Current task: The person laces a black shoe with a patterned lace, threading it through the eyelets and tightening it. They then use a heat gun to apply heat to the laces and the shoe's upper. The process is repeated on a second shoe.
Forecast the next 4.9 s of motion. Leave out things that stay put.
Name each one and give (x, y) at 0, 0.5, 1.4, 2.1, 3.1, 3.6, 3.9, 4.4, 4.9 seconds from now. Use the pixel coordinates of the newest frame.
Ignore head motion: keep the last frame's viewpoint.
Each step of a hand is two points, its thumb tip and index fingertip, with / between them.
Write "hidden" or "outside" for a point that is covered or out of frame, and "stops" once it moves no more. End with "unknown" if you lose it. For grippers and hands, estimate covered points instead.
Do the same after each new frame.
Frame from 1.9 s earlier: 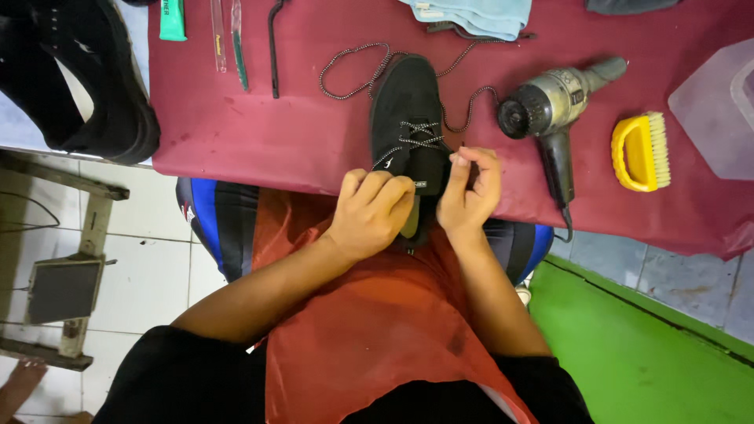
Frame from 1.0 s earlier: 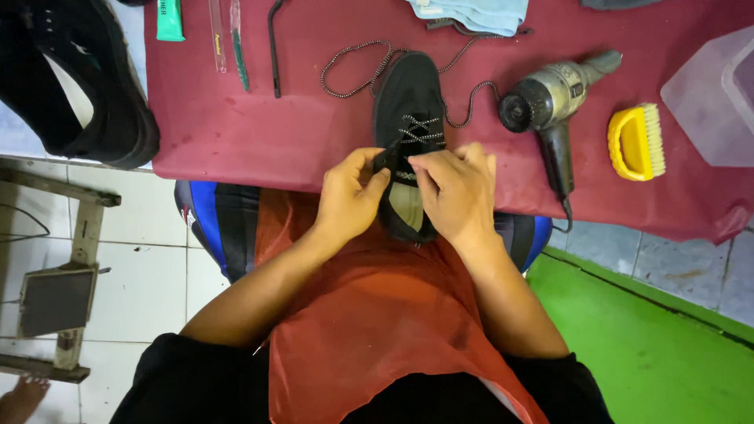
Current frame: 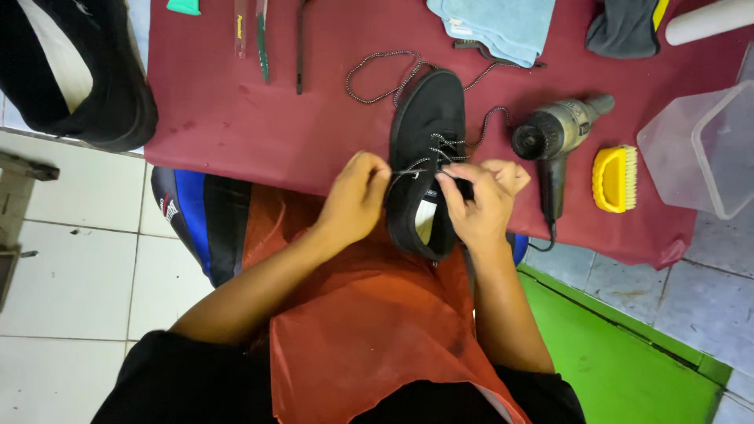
black sneaker: (424, 159) (424, 159) (437, 160) (439, 162) (436, 140) (443, 140) (443, 131) (456, 164) (451, 162)
black-and-white patterned shoelace: (438, 155) (428, 161) (452, 150) (499, 167) (453, 141) (458, 141) (452, 135) (443, 150) (437, 148)
left hand: (385, 178)/(386, 180) (247, 230)/(251, 229) (428, 168)/(417, 172) (242, 225)/(235, 268) (463, 176)/(458, 186) (469, 178)/(459, 187) (475, 176)/(466, 181) (442, 196)/(457, 163) (433, 186)/(440, 160)
right hand: (443, 178)/(450, 175) (450, 176)/(456, 169) (465, 191)/(476, 185) (483, 181)/(483, 173) (489, 181)/(479, 173) (485, 184)/(480, 172) (489, 171)/(476, 164) (618, 201)/(608, 199) (665, 223)/(648, 225)

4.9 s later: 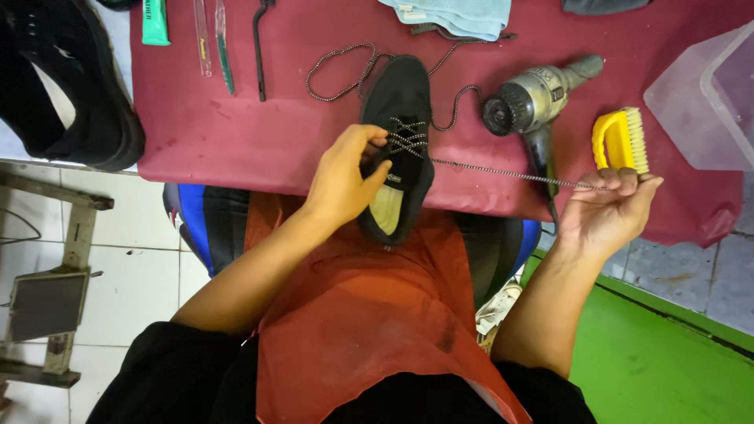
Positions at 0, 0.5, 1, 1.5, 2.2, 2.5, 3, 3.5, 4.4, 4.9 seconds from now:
black sneaker: (398, 147) (397, 150) (396, 140) (391, 133) (383, 151) (383, 151) (389, 153) (395, 150) (394, 148) (402, 158)
black-and-white patterned shoelace: (408, 139) (409, 139) (406, 134) (406, 130) (397, 141) (396, 142) (403, 144) (407, 141) (396, 142) (362, 140)
left hand: (386, 173)/(386, 147) (367, 177)/(372, 168) (370, 179)/(373, 169) (367, 171)/(374, 166) (296, 197)/(298, 198) (280, 228)/(283, 232) (344, 176)/(346, 174) (382, 173)/(380, 176) (238, 224)/(256, 243) (330, 126)/(351, 90)
right hand: (658, 185)/(640, 190) (430, 168)/(431, 155) (391, 166)/(396, 174) (387, 162)/(391, 175) (394, 169)/(391, 169) (396, 170)/(396, 165) (415, 176)/(435, 154) (420, 172)/(427, 165) (426, 167)/(429, 160) (429, 167)/(433, 162)

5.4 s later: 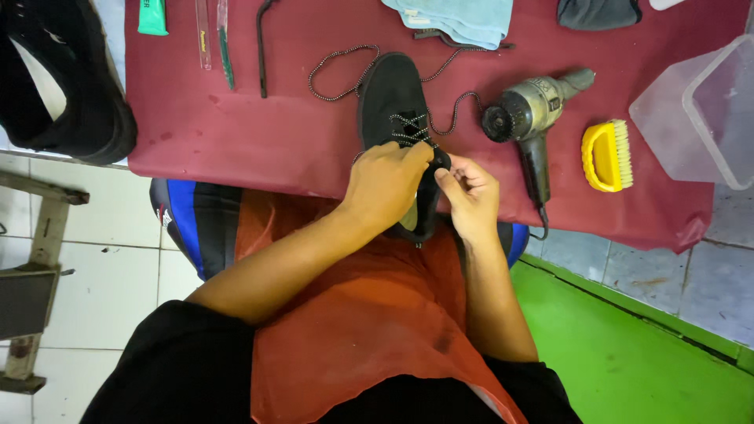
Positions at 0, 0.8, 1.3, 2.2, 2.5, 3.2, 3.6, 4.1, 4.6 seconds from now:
black sneaker: (398, 135) (405, 131) (406, 147) (393, 145) (390, 141) (396, 135) (395, 141) (394, 157) (399, 156)
black-and-white patterned shoelace: (410, 128) (435, 131) (422, 137) (409, 156) stops
worn metallic heat gun: (531, 108) (531, 108) (531, 108) (527, 110) (528, 106) (529, 103) (528, 101) (587, 202) (536, 236)
left hand: (425, 166)/(421, 169) (442, 166)/(436, 175) (407, 184)/(407, 146) (367, 162)/(373, 145) (372, 184)/(366, 180) (385, 167)/(375, 164) (385, 163)/(364, 164) (379, 161)/(357, 134) (377, 165)/(364, 129)
right hand: (437, 176)/(437, 165) (445, 172)/(444, 159) (509, 183)/(508, 180) (503, 168)/(549, 147) (505, 162)/(544, 147) (513, 155)/(545, 156) (515, 156)/(545, 154) (542, 232)/(555, 231) (520, 285)/(505, 287)

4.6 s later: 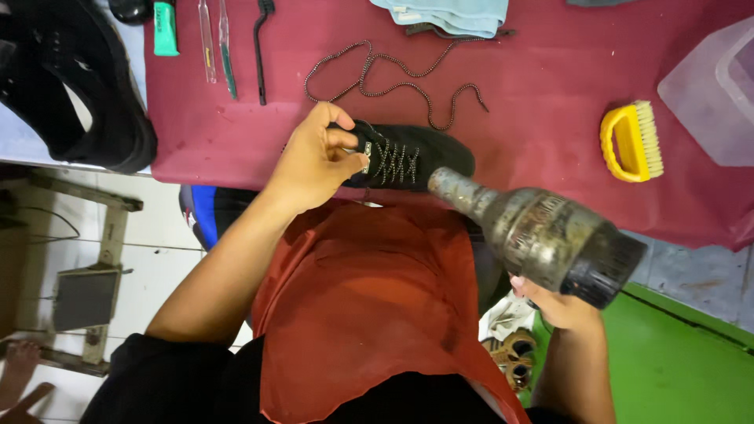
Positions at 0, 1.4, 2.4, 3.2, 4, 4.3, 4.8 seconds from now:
black sneaker: (389, 158) (370, 155) (368, 152) (385, 158) stops
worn metallic heat gun: (544, 236) (509, 197) (499, 172) (507, 214) (515, 228) (517, 223) (517, 219)
left hand: (362, 168)/(350, 133) (278, 146)/(348, 140) (270, 147)/(347, 143) (270, 142)/(348, 142) (266, 141)/(349, 140) stops
right hand: (532, 288)/(517, 290) (497, 269)/(479, 262) (485, 249)/(478, 273) (490, 279)/(475, 294) (488, 286)/(477, 273) (492, 283)/(482, 270) (496, 285)/(484, 261)

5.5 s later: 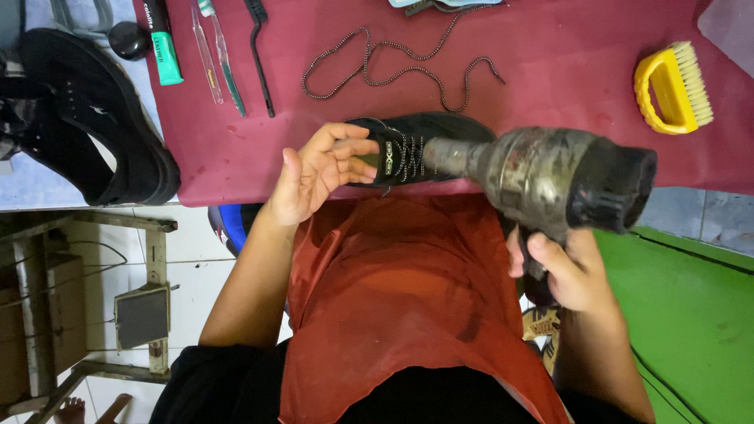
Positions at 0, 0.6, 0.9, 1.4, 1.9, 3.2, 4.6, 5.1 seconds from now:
black sneaker: (403, 148) (396, 151) (399, 146) (393, 160) (397, 159) (402, 147) (395, 150) (392, 148)
worn metallic heat gun: (549, 177) (537, 146) (545, 95) (508, 70) (487, 62) (526, 211) (546, 175) (541, 185)
left hand: (279, 158)/(364, 139) (286, 161)/(364, 144) (286, 168)/(364, 146) (282, 200)/(360, 172) (279, 198)/(362, 173) (267, 168)/(360, 151) (259, 172)/(362, 150) (259, 167)/(363, 146)
right hand: (535, 250)/(509, 237) (530, 221)/(519, 245) (555, 176)/(541, 187) (535, 142)/(552, 185) (515, 136)/(533, 178) (519, 273)/(519, 274) (537, 247)/(522, 256) (533, 253)/(515, 261)

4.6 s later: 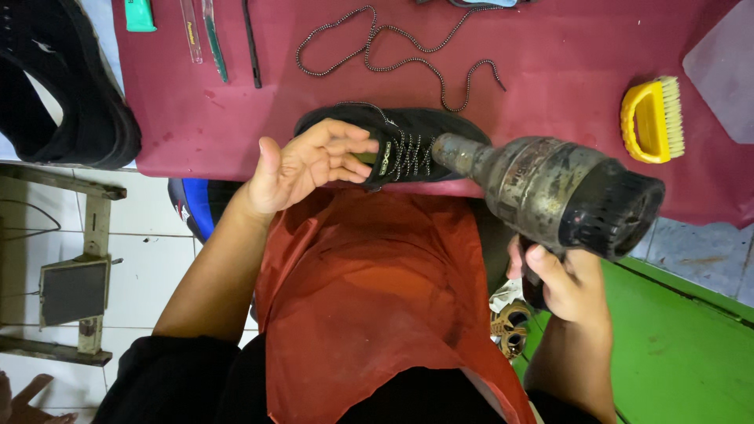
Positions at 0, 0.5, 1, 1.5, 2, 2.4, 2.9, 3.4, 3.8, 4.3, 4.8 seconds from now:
black sneaker: (398, 145) (396, 142) (390, 141) (383, 143) (383, 144) (387, 145) (392, 140) stops
worn metallic heat gun: (548, 191) (544, 200) (546, 200) (544, 193) (530, 229) (538, 230) (542, 236) (483, 255) (487, 251) (503, 248) (561, 230)
left hand: (253, 150)/(366, 140) (254, 144)/(367, 135) (255, 144)/(369, 135) (254, 144)/(367, 139) (255, 145)/(366, 138) (266, 155)/(369, 143) (367, 221)/(359, 208) (356, 236)/(356, 243) (330, 258)/(329, 268) (327, 258)/(328, 265) (347, 200)/(347, 192)
right hand: (531, 261)/(513, 268) (529, 267)/(507, 273) (527, 267)/(503, 271) (523, 273)/(506, 279) (508, 297)/(497, 295) (513, 294)/(495, 293) (522, 295)/(499, 294) (469, 306)/(468, 313) (475, 312)/(469, 308) (474, 307)/(464, 294) (540, 295)/(508, 289)

